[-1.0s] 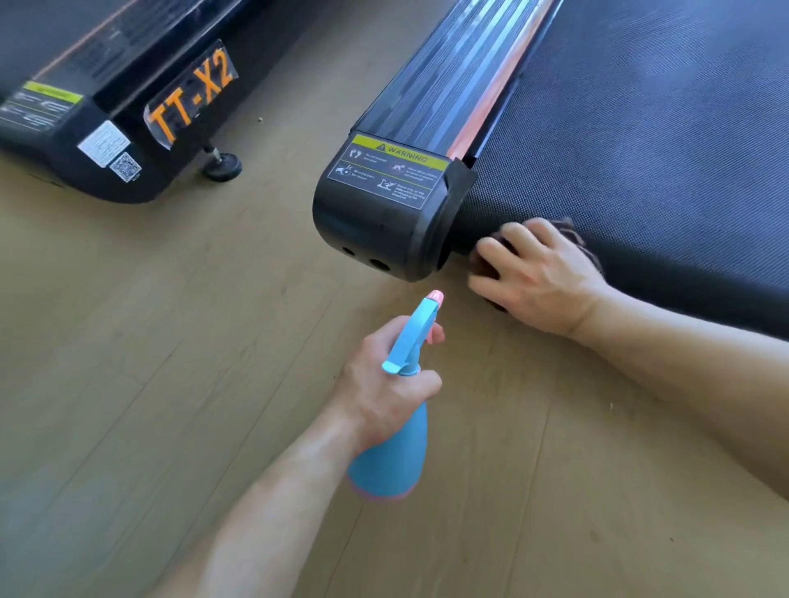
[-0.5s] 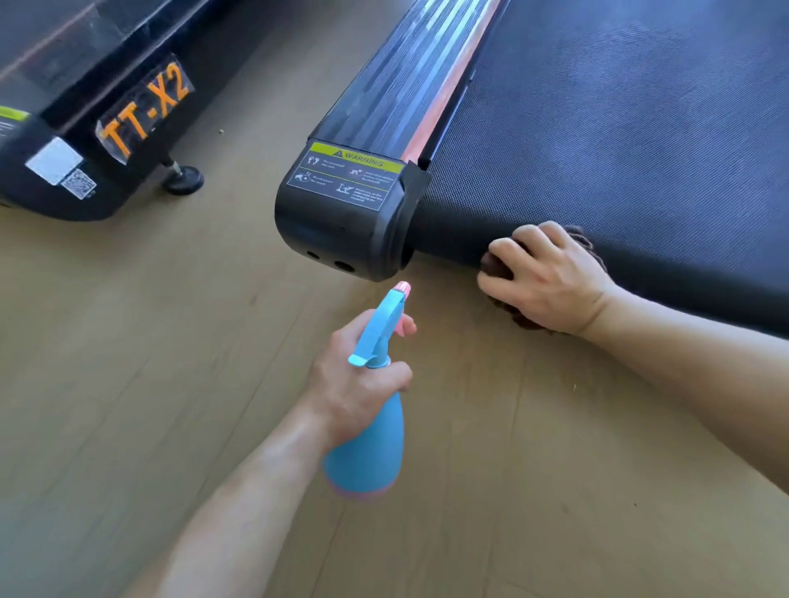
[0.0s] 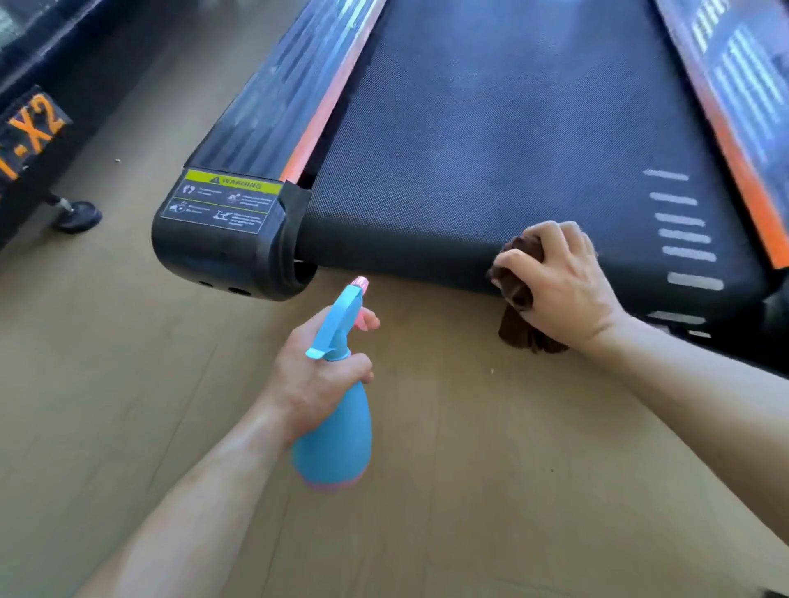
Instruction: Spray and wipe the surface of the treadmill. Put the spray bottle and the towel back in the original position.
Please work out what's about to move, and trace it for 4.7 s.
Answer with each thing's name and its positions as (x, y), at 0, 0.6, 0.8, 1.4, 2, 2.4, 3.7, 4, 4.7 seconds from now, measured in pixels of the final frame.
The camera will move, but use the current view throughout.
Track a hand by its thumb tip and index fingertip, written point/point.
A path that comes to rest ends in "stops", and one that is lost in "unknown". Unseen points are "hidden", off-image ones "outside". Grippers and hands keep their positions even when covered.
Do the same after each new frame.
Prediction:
blue spray bottle: (335, 401) (436, 362) (438, 349) (250, 283) (232, 267) (239, 260) (631, 536) hidden hidden
brown towel: (524, 296) (669, 301) (630, 300) (386, 213) (373, 223) (362, 229) outside hidden hidden
left hand: (368, 370)/(380, 314) (475, 338)/(501, 287) (480, 331)/(501, 288) (284, 256)/(315, 181) (270, 242)/(294, 161) (281, 235)/(310, 168) (724, 481)/outside unknown
right hand: (512, 280)/(507, 256) (656, 265)/(668, 259) (617, 262)/(631, 257) (354, 212)/(362, 190) (352, 211)/(356, 187) (354, 217)/(354, 191) outside unknown

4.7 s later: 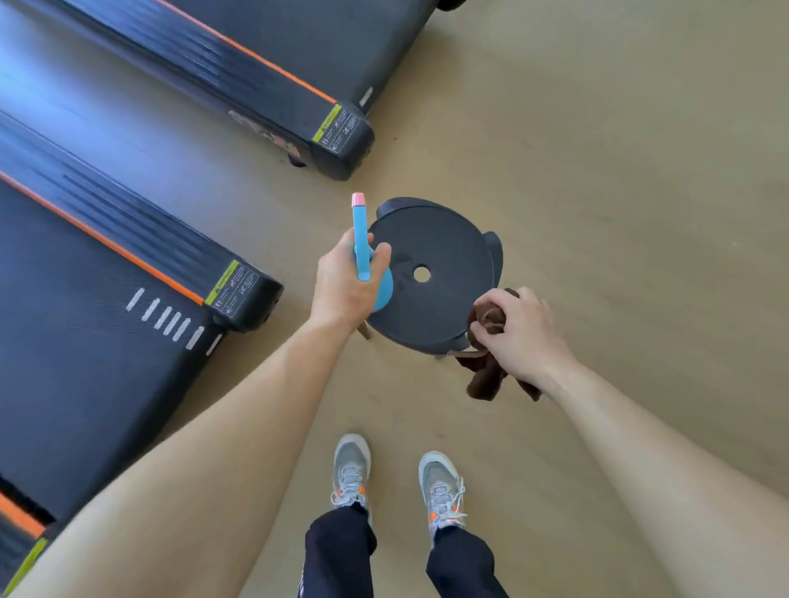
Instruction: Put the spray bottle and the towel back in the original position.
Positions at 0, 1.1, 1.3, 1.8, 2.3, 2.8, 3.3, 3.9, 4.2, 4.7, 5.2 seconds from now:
blue spray bottle: (367, 265) (390, 245) stops
brown towel: (491, 348) (444, 320) (467, 329) (461, 326) (418, 324) (481, 355) (477, 294) (532, 147) (459, 271) (464, 283) (449, 275)
left hand: (382, 241)/(368, 228) (433, 353)/(418, 323) (417, 338)/(423, 334) (446, 288)/(428, 295) (466, 327)/(471, 318) (440, 339)/(455, 274) (432, 312)/(439, 293) (471, 154)/(480, 136) (419, 311)/(433, 304) (438, 278)/(435, 261) (428, 333)/(427, 296)
right hand: (477, 322)/(473, 310) (438, 339)/(450, 279) (454, 355)/(468, 293) (515, 357)/(486, 340) (442, 345)/(447, 329) (491, 350)/(489, 350) (511, 288)/(528, 287) (588, 151)/(585, 136) (494, 328)/(488, 319) (493, 285)/(486, 278) (448, 320)/(447, 277)

